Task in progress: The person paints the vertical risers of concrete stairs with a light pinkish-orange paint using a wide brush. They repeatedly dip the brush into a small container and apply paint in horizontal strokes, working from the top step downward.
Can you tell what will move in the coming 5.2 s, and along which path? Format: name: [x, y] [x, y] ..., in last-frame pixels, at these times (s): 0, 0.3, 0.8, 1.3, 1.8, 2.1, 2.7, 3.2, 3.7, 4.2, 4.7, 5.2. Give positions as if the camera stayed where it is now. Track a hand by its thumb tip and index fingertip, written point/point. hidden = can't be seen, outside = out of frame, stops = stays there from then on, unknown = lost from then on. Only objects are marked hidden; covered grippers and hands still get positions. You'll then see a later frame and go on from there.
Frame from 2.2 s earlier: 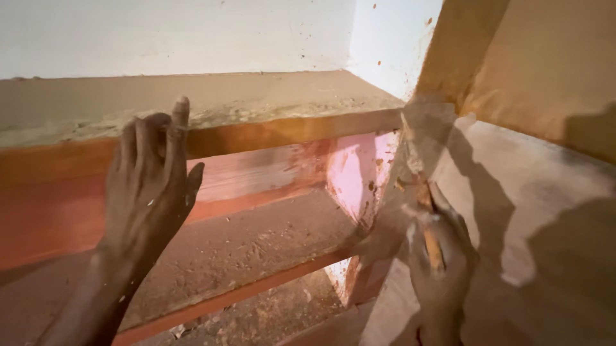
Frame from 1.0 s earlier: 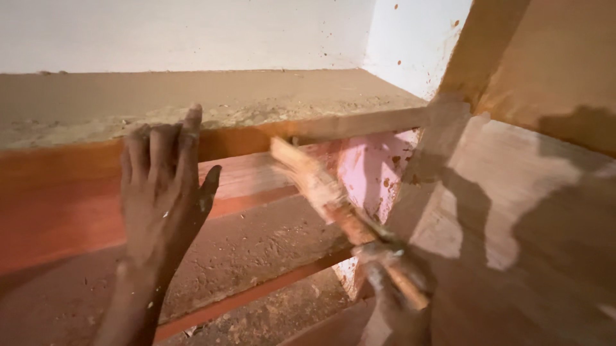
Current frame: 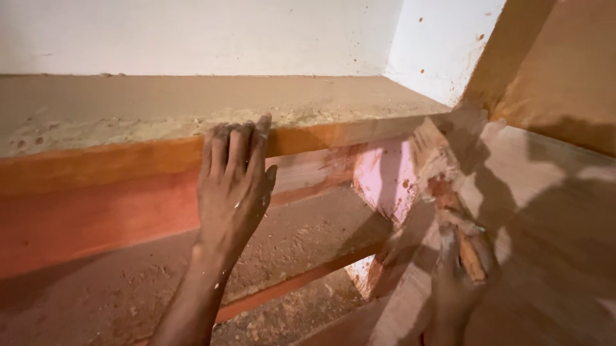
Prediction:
wide paintbrush with wooden handle: [444, 193] [363, 195] [436, 168] [332, 180] [417, 158] [324, 180] [381, 157] [374, 161] [381, 164] [415, 165] [409, 171] [339, 178]
left hand: [269, 170]/[261, 117] [275, 165]/[263, 112] [275, 157]/[262, 105] [265, 152]/[256, 92] [206, 152]/[185, 95] [212, 148]/[192, 96] [224, 139]/[199, 86] [221, 132]/[196, 87] [215, 121]/[198, 90] [212, 115]/[198, 89] [212, 111]/[203, 90] [226, 132]/[197, 70]
right hand: [454, 230]/[456, 225] [393, 236]/[392, 228] [444, 199]/[446, 198] [363, 211]/[362, 205] [414, 181]/[413, 173] [353, 216]/[349, 211] [387, 185]/[386, 178] [391, 194]/[394, 189] [392, 206]/[391, 199] [424, 208]/[423, 201] [427, 213]/[432, 213] [383, 222]/[383, 216]

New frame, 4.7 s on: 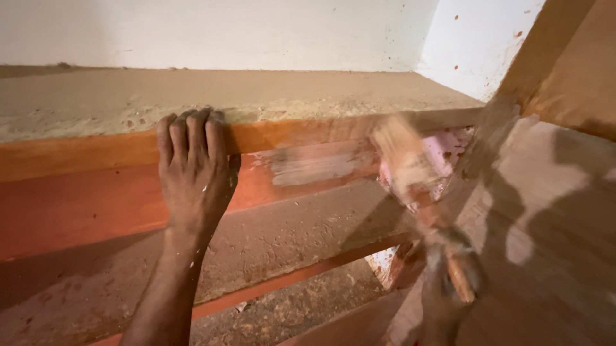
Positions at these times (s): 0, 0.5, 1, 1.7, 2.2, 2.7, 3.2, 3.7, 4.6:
wide paintbrush with wooden handle: [422, 201] [348, 206] [380, 190] [415, 192] [365, 186] [314, 214] [448, 176] [348, 193] [308, 204]
left hand: [221, 137]/[213, 118] [235, 156]/[207, 98] [206, 164]/[168, 111] [221, 168]/[179, 110] [227, 164]/[193, 107] [228, 165]/[200, 109] [227, 159]/[192, 109] [206, 156]/[176, 118] [196, 166]/[171, 113]
right hand: [438, 246]/[444, 249] [390, 256]/[391, 250] [392, 222]/[389, 218] [422, 232]/[425, 229] [390, 232]/[390, 228] [341, 265]/[342, 260] [451, 207]/[449, 196] [385, 238]/[378, 232] [348, 239]/[345, 235]

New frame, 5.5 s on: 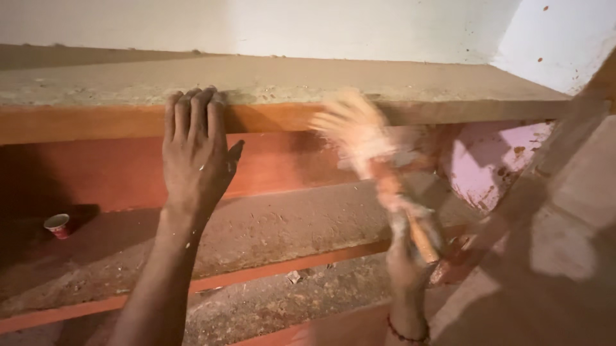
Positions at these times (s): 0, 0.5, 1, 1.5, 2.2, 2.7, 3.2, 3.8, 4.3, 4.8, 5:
wide paintbrush with wooden handle: [381, 172] [357, 188] [477, 174] [385, 167] [367, 181] [457, 193] [423, 184] [320, 209] [425, 168] [430, 172] [492, 167]
left hand: [240, 145]/[216, 96] [241, 142]/[215, 95] [245, 139]/[219, 92] [250, 140]/[225, 92] [248, 136]/[234, 83] [221, 147]/[200, 82] [232, 145]/[208, 90] [225, 138]/[203, 91] [226, 133]/[198, 90] [220, 136]/[194, 94] [219, 133]/[191, 91]
right hand: [401, 208]/[402, 203] [386, 231]/[385, 228] [466, 204]/[466, 198] [403, 213]/[401, 209] [392, 228]/[389, 219] [454, 252]/[468, 230] [420, 222]/[430, 213] [335, 248]/[336, 238] [417, 198]/[421, 189] [442, 205]/[442, 198] [482, 199]/[484, 185]

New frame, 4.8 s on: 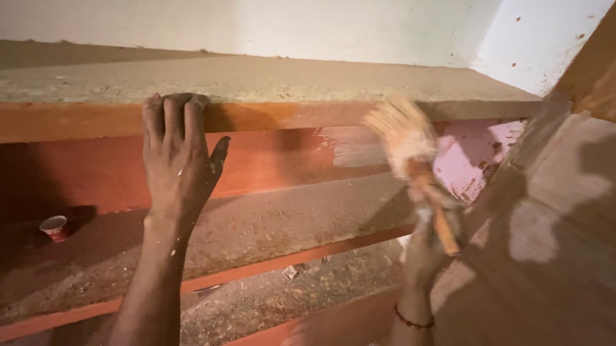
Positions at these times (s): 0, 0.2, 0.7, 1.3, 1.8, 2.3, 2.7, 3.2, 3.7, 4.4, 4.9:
wide paintbrush with wooden handle: [420, 173] [474, 168] [381, 173] [401, 172] [478, 172] [345, 190] [434, 171] [309, 180] [423, 161] [441, 164] [348, 166]
left hand: [223, 142]/[201, 103] [222, 139]/[198, 99] [211, 137]/[191, 108] [194, 134]/[172, 111] [196, 134]/[161, 103] [200, 133]/[176, 102] [223, 138]/[199, 101] [178, 135]/[174, 74] [204, 139]/[181, 94] [198, 133]/[181, 95] [200, 136]/[182, 95]
right hand: [431, 203]/[431, 197] [467, 196]/[469, 185] [408, 205]/[402, 199] [410, 199]/[408, 194] [474, 199]/[474, 194] [371, 231]/[373, 223] [424, 205]/[427, 204] [330, 217]/[327, 211] [415, 183]/[419, 177] [438, 194]/[439, 188] [367, 199]/[360, 196]

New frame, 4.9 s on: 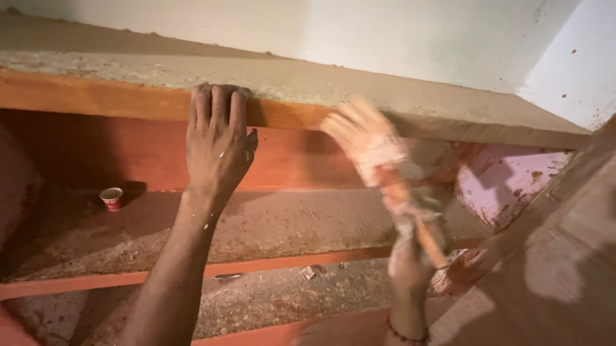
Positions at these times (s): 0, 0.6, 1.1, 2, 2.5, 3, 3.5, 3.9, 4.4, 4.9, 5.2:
wide paintbrush with wooden handle: [390, 180] [369, 185] [471, 194] [446, 192] [394, 181] [378, 185] [445, 196] [331, 194] [426, 187] [419, 192] [374, 182]
left hand: [250, 134]/[243, 95] [246, 130]/[240, 92] [244, 129]/[241, 93] [238, 126]/[237, 94] [247, 132]/[239, 94] [248, 135]/[239, 94] [230, 128]/[238, 83] [225, 133]/[237, 88] [232, 136]/[240, 89] [242, 143]/[252, 91] [241, 145]/[256, 93]
right hand: [406, 215]/[399, 211] [386, 227]/[382, 221] [462, 223]/[462, 218] [441, 212]/[442, 211] [408, 214]/[405, 212] [393, 222]/[387, 222] [435, 227]/[435, 224] [357, 237]/[353, 233] [414, 212]/[411, 208] [416, 225]/[414, 218] [382, 220]/[380, 215]

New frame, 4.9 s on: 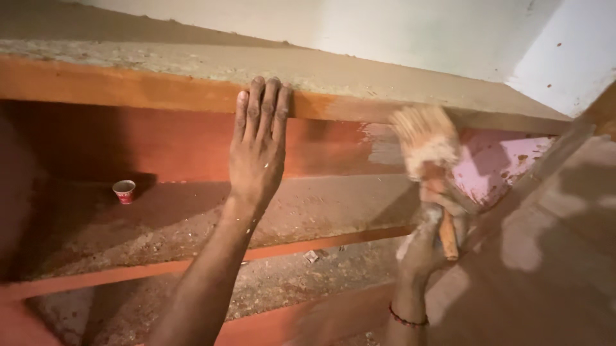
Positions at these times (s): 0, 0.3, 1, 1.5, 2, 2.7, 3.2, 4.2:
wide paintbrush with wooden handle: [433, 176] [397, 168] [431, 282] outside outside outside outside outside
left hand: [265, 133]/[280, 83] [265, 135]/[284, 85] [266, 190]/[251, 167] outside outside outside outside outside
right hand: [430, 205]/[428, 199] [404, 202]/[403, 197] [475, 302]/[460, 286] outside outside outside outside outside

